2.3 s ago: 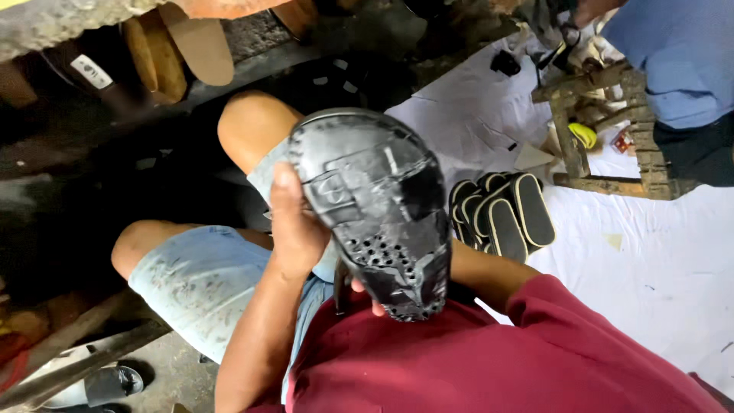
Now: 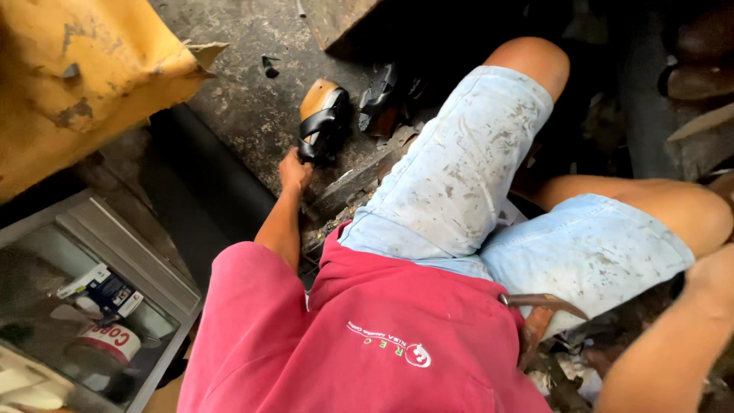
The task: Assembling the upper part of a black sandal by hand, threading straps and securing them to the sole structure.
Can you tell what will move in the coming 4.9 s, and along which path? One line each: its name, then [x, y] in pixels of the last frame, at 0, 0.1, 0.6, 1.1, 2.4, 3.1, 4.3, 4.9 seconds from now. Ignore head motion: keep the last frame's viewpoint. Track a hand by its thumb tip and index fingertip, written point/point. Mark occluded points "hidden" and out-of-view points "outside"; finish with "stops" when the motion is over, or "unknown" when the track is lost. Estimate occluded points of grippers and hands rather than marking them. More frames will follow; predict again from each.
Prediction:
black sandal on wooden last: [322, 119] [322, 115] [357, 113] [651, 236] [571, 300] [572, 269] [570, 257] [572, 256]
left hand: [308, 164]/[305, 154] [312, 158]/[306, 151] [311, 154]/[311, 138] [530, 246]/[548, 216] [658, 207]/[615, 206] [636, 182]/[619, 178] [578, 246]/[615, 176] [582, 241]/[613, 176]
right hand: [708, 216]/[719, 201] [642, 205]/[631, 201] [524, 213]/[534, 194] outside [574, 269]/[598, 245] [681, 198]/[681, 194] [634, 257]/[671, 221] [701, 251]/[696, 210]

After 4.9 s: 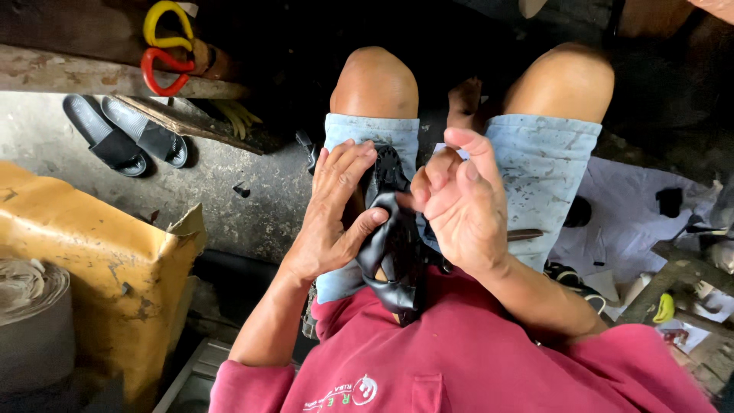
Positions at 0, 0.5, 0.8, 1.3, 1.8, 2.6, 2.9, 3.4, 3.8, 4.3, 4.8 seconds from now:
left hand: [389, 216]/[377, 153] [391, 209]/[374, 151] [379, 209]/[372, 153] [369, 209]/[369, 154] [378, 219]/[372, 153] [389, 201]/[376, 146] [388, 200]/[374, 147] [384, 186]/[379, 149] [400, 183]/[396, 155] [398, 182]/[395, 154] [394, 182]/[388, 152]
right hand: [466, 166]/[450, 131] [390, 194]/[397, 154] [392, 191]/[404, 157] [391, 190]/[406, 159] [437, 181]/[425, 155] [447, 163]/[445, 135] [392, 184]/[403, 144] [413, 184]/[422, 151] [428, 234]/[428, 183] [410, 223]/[412, 186] [402, 210]/[424, 197]

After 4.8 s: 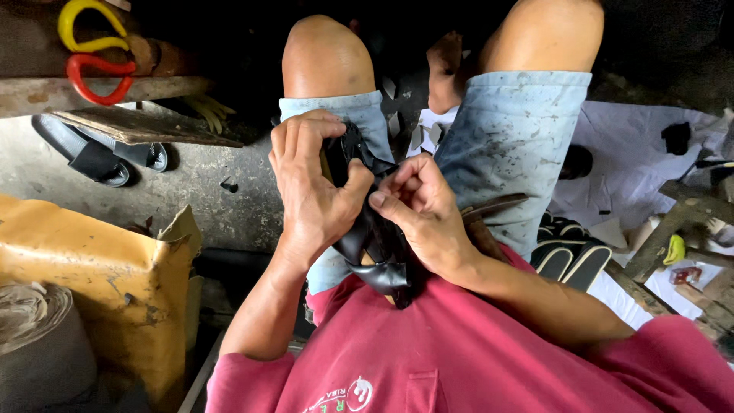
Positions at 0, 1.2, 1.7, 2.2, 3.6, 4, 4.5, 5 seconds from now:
black sandal on wooden last: [372, 218] [350, 214] [356, 223] [425, 206] [537, 152] [529, 141] [509, 124] [523, 130]
left hand: [356, 168]/[342, 136] [348, 203]/[289, 154] [350, 212]/[291, 165] [418, 298]/[370, 202] [485, 245]/[466, 181] [458, 220]/[442, 168] [449, 186]/[441, 140] [464, 199]/[457, 149]
right hand: [371, 196]/[393, 179] [340, 190]/[372, 106] [348, 166]/[355, 107] [446, 153]/[459, 105] [502, 240]/[534, 223] [471, 210]/[498, 201] [449, 203]/[456, 192] [475, 201]/[490, 173]

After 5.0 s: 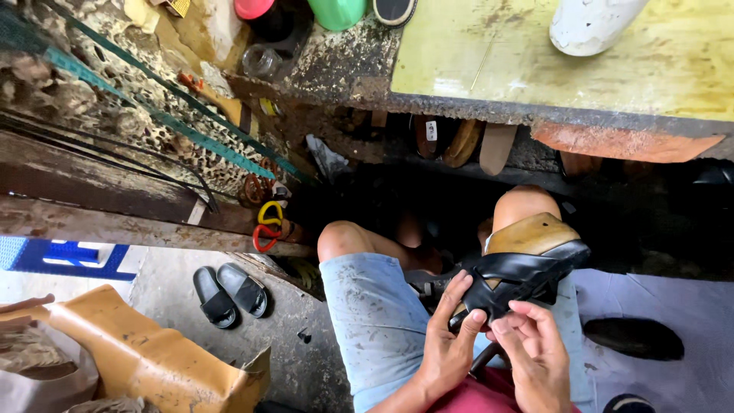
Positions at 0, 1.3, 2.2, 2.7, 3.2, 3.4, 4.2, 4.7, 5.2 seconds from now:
black sandal on wooden last: [518, 270] [527, 271] [522, 268] [510, 270] [502, 262] [503, 264] [485, 279] [436, 310] [458, 311]
cobbler's hammer with wooden handle: [509, 352] [509, 352] [509, 352] [509, 352] [509, 352] [509, 352] [509, 352] [512, 364] [624, 325]
left hand: [479, 313]/[471, 280] [488, 316]/[465, 276] [488, 309]/[460, 272] [471, 309]/[452, 272] [455, 296]/[446, 274] [457, 309]/[443, 277] [444, 311]/[415, 278] [447, 278]/[425, 238] [472, 266]/[455, 239]
right hand: [499, 327]/[511, 307] [511, 322]/[516, 310] [486, 308]/[510, 305] [541, 251]/[565, 223] [523, 251]/[528, 238] [524, 255]/[529, 241] [539, 266]/[546, 250] outside/[550, 399] [587, 366]/[595, 320]

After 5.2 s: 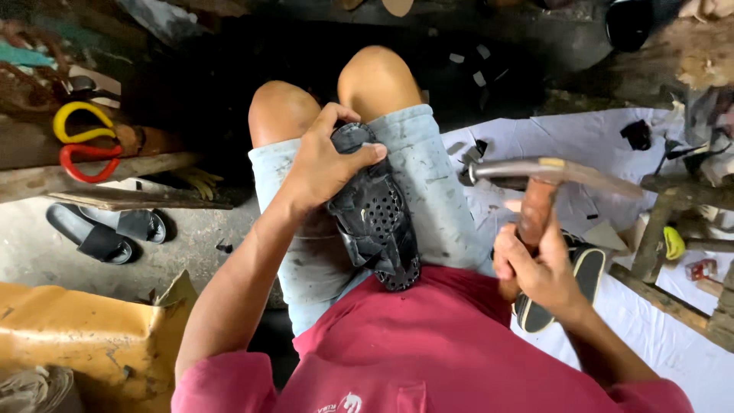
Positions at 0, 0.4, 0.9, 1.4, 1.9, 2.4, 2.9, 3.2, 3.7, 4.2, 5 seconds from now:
black sandal on wooden last: [374, 209] [370, 203] [366, 201] [366, 203] [361, 187] [364, 187] [383, 188] [373, 156] [368, 140] [363, 138] [358, 142]
cobbler's hammer with wooden handle: [542, 189] [470, 176] [465, 164] [435, 191] [474, 236] [445, 245] [486, 277] [435, 184] [423, 200] [456, 185] [473, 197]
left hand: [383, 153]/[360, 120] [354, 147]/[351, 116] [334, 117]/[349, 106] [290, 108]/[355, 119] [323, 173]/[354, 165] [322, 173]/[353, 160] [347, 141]/[390, 149] [164, 123]/[224, 75] [224, 193]/[264, 119] [213, 166]/[265, 119] [229, 173]/[276, 132]
right hand: [504, 236]/[515, 190] [449, 200]/[476, 167] [450, 195]/[468, 166] [435, 228]/[444, 186] [453, 258]/[466, 241] [438, 265]/[444, 250] [460, 288]/[474, 256] [421, 220]/[430, 204] [393, 228]/[399, 226] [413, 214]/[418, 206] [493, 226]/[476, 264]

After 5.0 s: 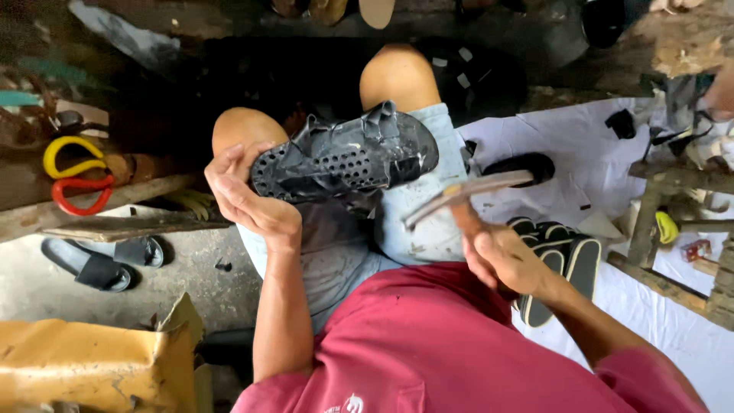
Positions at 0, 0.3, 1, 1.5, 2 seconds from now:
black sandal on wooden last: [344, 158] [376, 221] [394, 232] [391, 212] [383, 217]
cobbler's hammer with wooden handle: [460, 204] [442, 247] stops
left hand: [217, 201]/[262, 156] [296, 237]/[332, 182] [347, 216]/[377, 187] [396, 253]/[389, 197] [384, 215]/[378, 168]
right hand: [482, 231]/[469, 270] [452, 229]/[464, 226] [462, 221]/[474, 196] [410, 224]/[430, 189] [402, 221]/[415, 198]

